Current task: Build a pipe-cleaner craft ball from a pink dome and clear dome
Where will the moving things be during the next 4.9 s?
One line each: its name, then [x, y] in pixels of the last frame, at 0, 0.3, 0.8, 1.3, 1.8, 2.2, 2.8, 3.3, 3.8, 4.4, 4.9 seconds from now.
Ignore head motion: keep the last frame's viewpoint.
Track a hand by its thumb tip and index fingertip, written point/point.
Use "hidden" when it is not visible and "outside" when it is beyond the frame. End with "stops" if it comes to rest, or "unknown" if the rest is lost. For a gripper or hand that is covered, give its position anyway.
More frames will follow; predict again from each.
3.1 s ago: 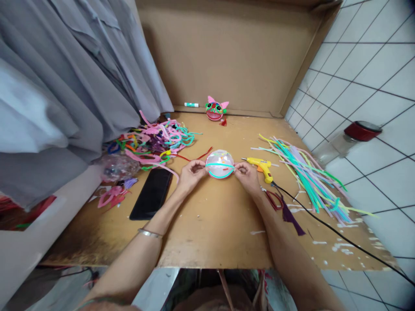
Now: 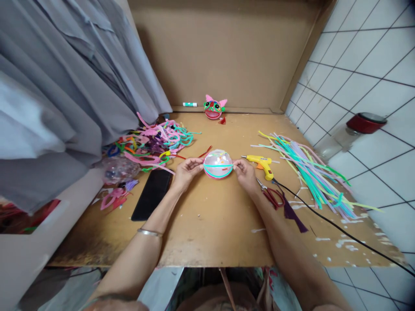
left hand: [205, 167]/[201, 163] [205, 167]/[201, 163] [203, 167]/[200, 162] [204, 169]/[199, 164] [205, 169]/[200, 165] [205, 169]/[201, 169] [206, 168]/[203, 169] [205, 167]/[204, 169] [205, 168]/[204, 169] [210, 174]/[204, 168] [210, 175]/[204, 168]

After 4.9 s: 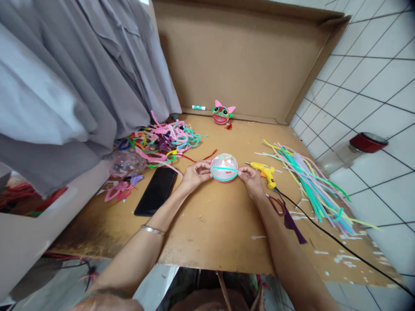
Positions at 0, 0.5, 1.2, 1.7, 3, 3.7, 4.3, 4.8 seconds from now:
teal pipe-cleaner loop: [224, 174] [224, 174] [224, 173] [224, 173] [224, 172] [223, 172] [223, 173] [212, 185]

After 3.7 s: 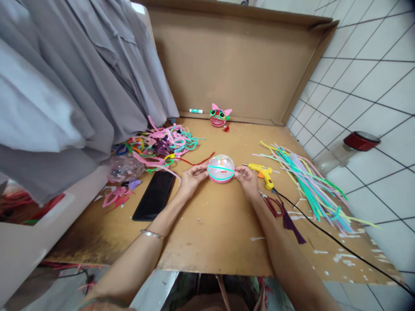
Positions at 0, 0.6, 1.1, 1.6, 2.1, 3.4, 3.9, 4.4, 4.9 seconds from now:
teal pipe-cleaner loop: [221, 174] [221, 175] [210, 187] [212, 184] [214, 186] [214, 184] [217, 177] [222, 175] [222, 175]
right hand: [234, 173]/[236, 171] [235, 172]/[233, 172] [235, 172]/[233, 174] [226, 185]/[228, 179] [221, 194]/[224, 187] [222, 194]/[224, 192] [229, 178]/[224, 180] [235, 172]/[234, 173] [237, 172]/[237, 173]

